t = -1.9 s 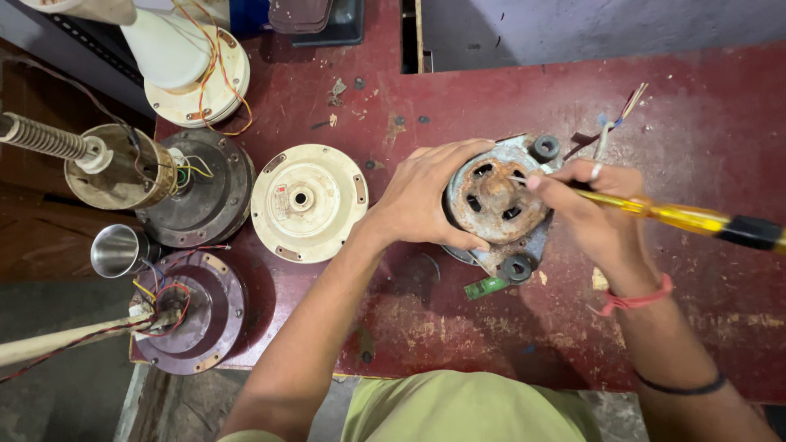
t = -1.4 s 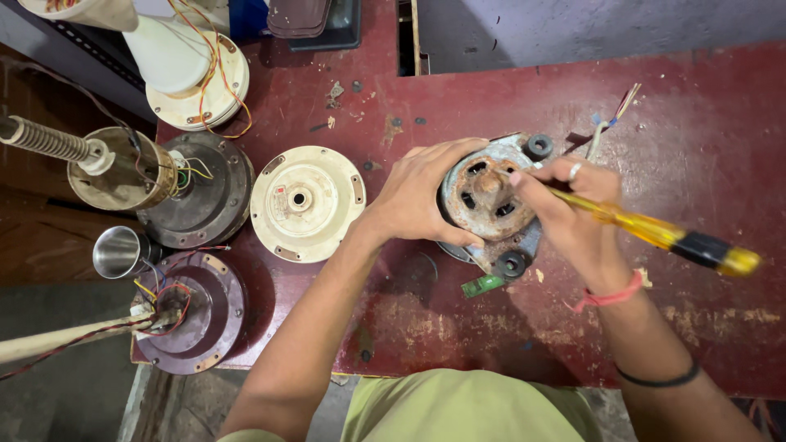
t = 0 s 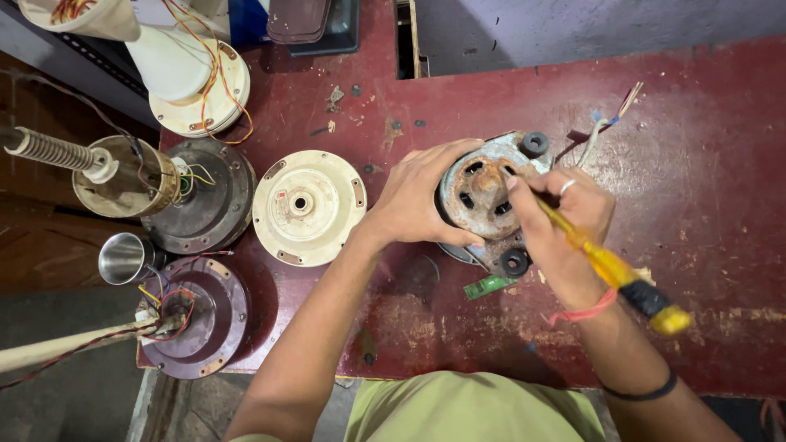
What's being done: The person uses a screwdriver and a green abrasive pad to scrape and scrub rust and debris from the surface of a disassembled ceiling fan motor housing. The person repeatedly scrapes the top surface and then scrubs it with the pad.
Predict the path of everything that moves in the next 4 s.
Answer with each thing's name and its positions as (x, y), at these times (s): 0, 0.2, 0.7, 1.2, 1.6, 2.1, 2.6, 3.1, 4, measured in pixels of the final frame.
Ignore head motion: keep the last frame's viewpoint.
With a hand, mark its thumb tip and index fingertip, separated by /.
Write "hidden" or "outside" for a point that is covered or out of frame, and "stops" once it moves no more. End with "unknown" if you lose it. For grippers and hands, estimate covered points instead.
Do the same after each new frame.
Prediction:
yellow screwdriver with black tape: (594, 253) (591, 255) (612, 253) (605, 252) (593, 259) (590, 263) (602, 292) (585, 273) (587, 246)
right hand: (517, 180)/(526, 189) (513, 186)/(526, 194) (512, 182)/(528, 192) (514, 185)/(525, 194) (517, 187)/(525, 195) (513, 193)/(526, 195) (520, 206)/(537, 223) (512, 195)/(527, 206) (519, 180)/(529, 189)

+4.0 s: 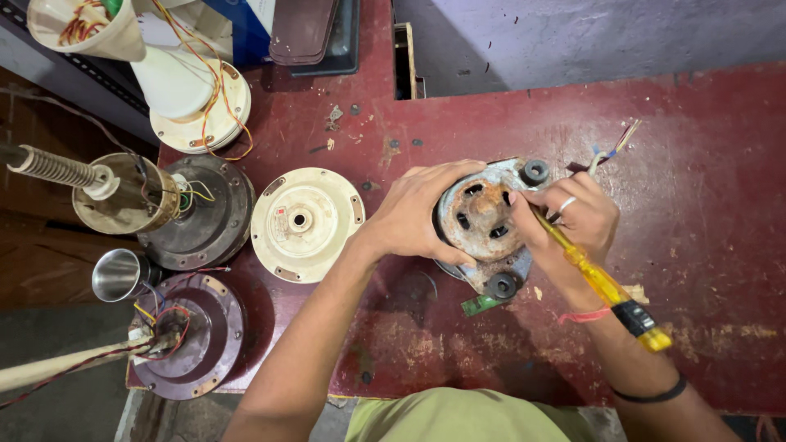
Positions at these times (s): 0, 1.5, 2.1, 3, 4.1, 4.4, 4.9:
yellow screwdriver with black tape: (583, 266) (568, 260) (564, 258) (560, 257) (525, 273) (528, 273) (545, 265)
left hand: (467, 263)/(482, 167) (473, 261)/(478, 162) (490, 268)/(473, 165) (478, 267)/(472, 162) stops
right hand: (516, 201)/(526, 209) (499, 192)/(513, 202) (495, 197)/(506, 194) (483, 200)/(492, 199) (472, 209)/(479, 206) stops

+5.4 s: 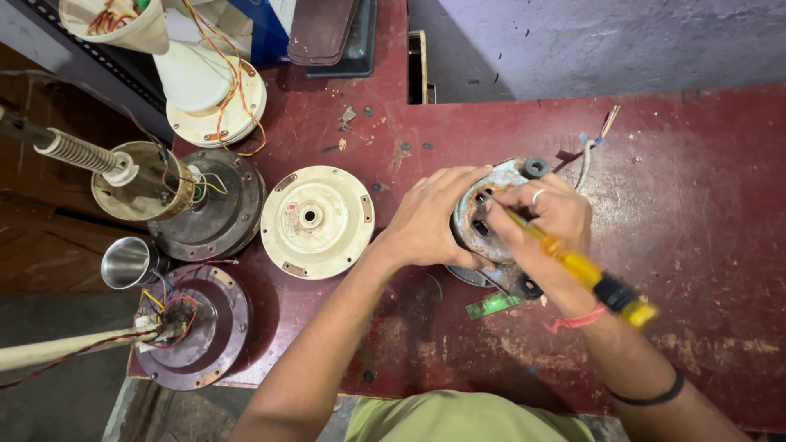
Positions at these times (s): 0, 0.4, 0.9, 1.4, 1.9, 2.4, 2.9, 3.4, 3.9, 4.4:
rusty fan motor housing: (494, 223) (494, 225) (495, 222) (496, 222) (496, 225) (494, 223) (497, 222) (517, 234) (537, 234) (541, 237)
yellow screwdriver with black tape: (566, 258) (571, 258) (589, 248) (596, 253) (581, 259) (571, 262) (604, 261) (637, 253) (695, 260) (691, 212)
left hand: (483, 270)/(486, 169) (484, 270)/(489, 168) (484, 267)/(487, 168) (486, 267)/(489, 167) (483, 267)/(489, 168) (485, 268)/(489, 167) (480, 265)/(487, 168) (497, 276)/(507, 177) (521, 278)/(532, 175) (521, 282)/(536, 178)
right hand: (490, 207)/(498, 201) (487, 217)/(490, 209) (498, 224)/(496, 211) (494, 225)/(496, 215) (495, 230)/(494, 213) (491, 228)/(493, 216) (507, 218)/(517, 210) (525, 217)/(528, 215) (584, 218)/(583, 219) (572, 202)/(568, 202)

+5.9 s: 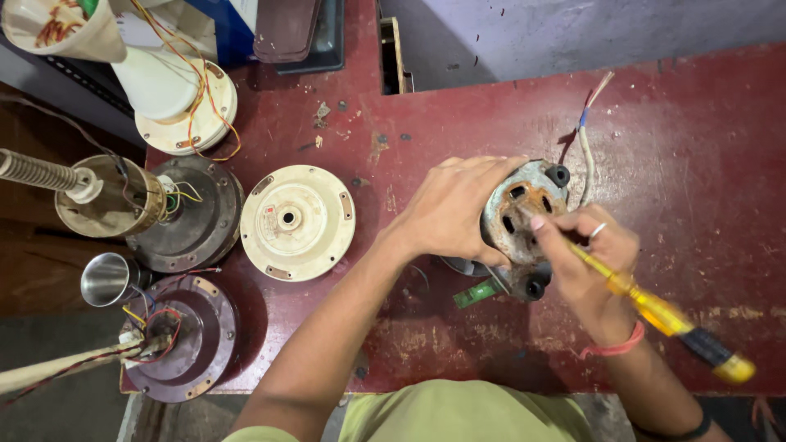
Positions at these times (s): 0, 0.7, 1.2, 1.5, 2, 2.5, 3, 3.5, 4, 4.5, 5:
rusty fan motor housing: (523, 222) (504, 206) (494, 210) (490, 208) (486, 205) (486, 206) (487, 207) (489, 216) stops
yellow screwdriver with black tape: (631, 292) (557, 316) (611, 313) (575, 287) (566, 281) (581, 297) outside outside outside (630, 304) (604, 325)
left hand: (502, 263)/(521, 158) (483, 250)/(489, 151) (485, 257)/(476, 153) (477, 261)/(470, 158) (473, 258)/(466, 158) (473, 254)/(465, 159) (482, 258)/(460, 157) (487, 262)/(458, 164) (489, 265)/(459, 167) (475, 260)/(469, 221) (455, 217)/(447, 171)
right hand: (538, 224)/(541, 221) (489, 226)/(499, 229) (505, 241)/(509, 241) (483, 230)/(491, 230) (473, 231)/(488, 236) (481, 237)/(488, 240) (516, 329)/(516, 315) outside (556, 368)/(581, 373) (518, 255)/(516, 245) (517, 260)/(519, 247)

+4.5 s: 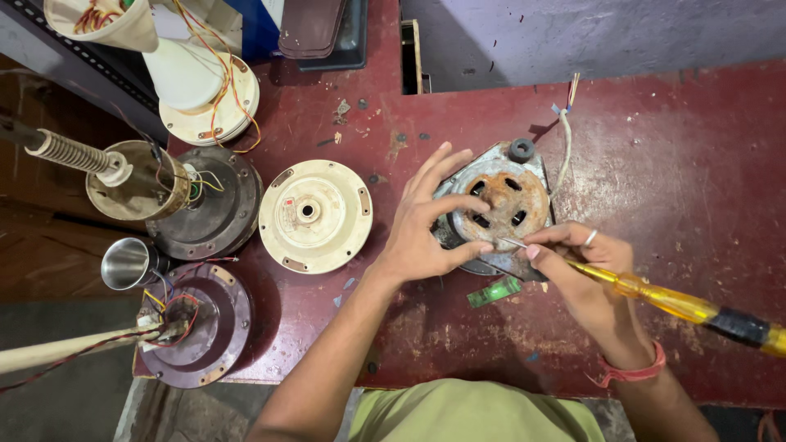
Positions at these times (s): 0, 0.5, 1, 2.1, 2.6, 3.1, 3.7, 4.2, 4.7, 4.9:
yellow screwdriver with black tape: (643, 291) (619, 308) (599, 301) (595, 320) (588, 316) (685, 309) (592, 251) (578, 255) stops
green abrasive pad: (494, 292) (494, 292) (494, 292) (494, 292) (494, 292) (494, 292) (494, 292) (492, 298) (535, 227) (538, 207)
left hand: (489, 251)/(484, 213) (470, 209)/(464, 163) (490, 259)/(485, 173) (498, 260)/(479, 165) (496, 259)/(478, 162) (500, 261)/(478, 162) stops
right hand: (530, 249)/(529, 239) (530, 252)/(533, 239) (517, 249)/(517, 239) (518, 248)/(529, 248) (521, 240)/(528, 244) (613, 245)/(607, 250) (592, 278)/(603, 272) (500, 310)/(495, 292) (551, 239)/(554, 227) (551, 232)/(551, 213)

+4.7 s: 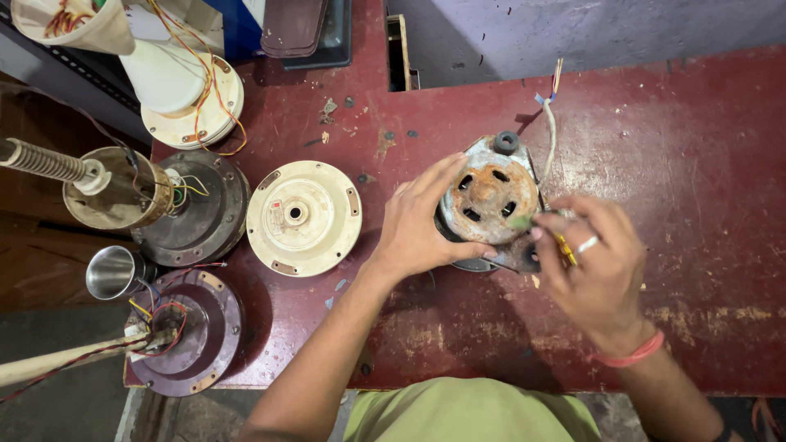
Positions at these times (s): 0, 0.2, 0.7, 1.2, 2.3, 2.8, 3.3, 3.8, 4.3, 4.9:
green abrasive pad: (522, 222) (524, 201) (500, 223) (508, 221) (500, 239) (529, 205) (558, 216) (547, 221) (549, 232) (561, 247)
left hand: (492, 257)/(465, 155) (494, 256)/(464, 154) (493, 241)/(463, 155) (490, 256)/(464, 154) (486, 251)/(467, 155) (487, 251)/(465, 156) (487, 249)/(465, 153) (484, 250)/(464, 153) (484, 253)/(468, 155) (485, 258)/(475, 160)
right hand: (539, 234)/(542, 222) (539, 226)/(538, 207) (506, 239)/(509, 222) (518, 233)/(512, 216) (513, 240)/(510, 227) (510, 230)/(523, 227) (517, 221)/(528, 217) (517, 211)/(526, 205) (520, 213)/(529, 204) (525, 227)/(536, 212)

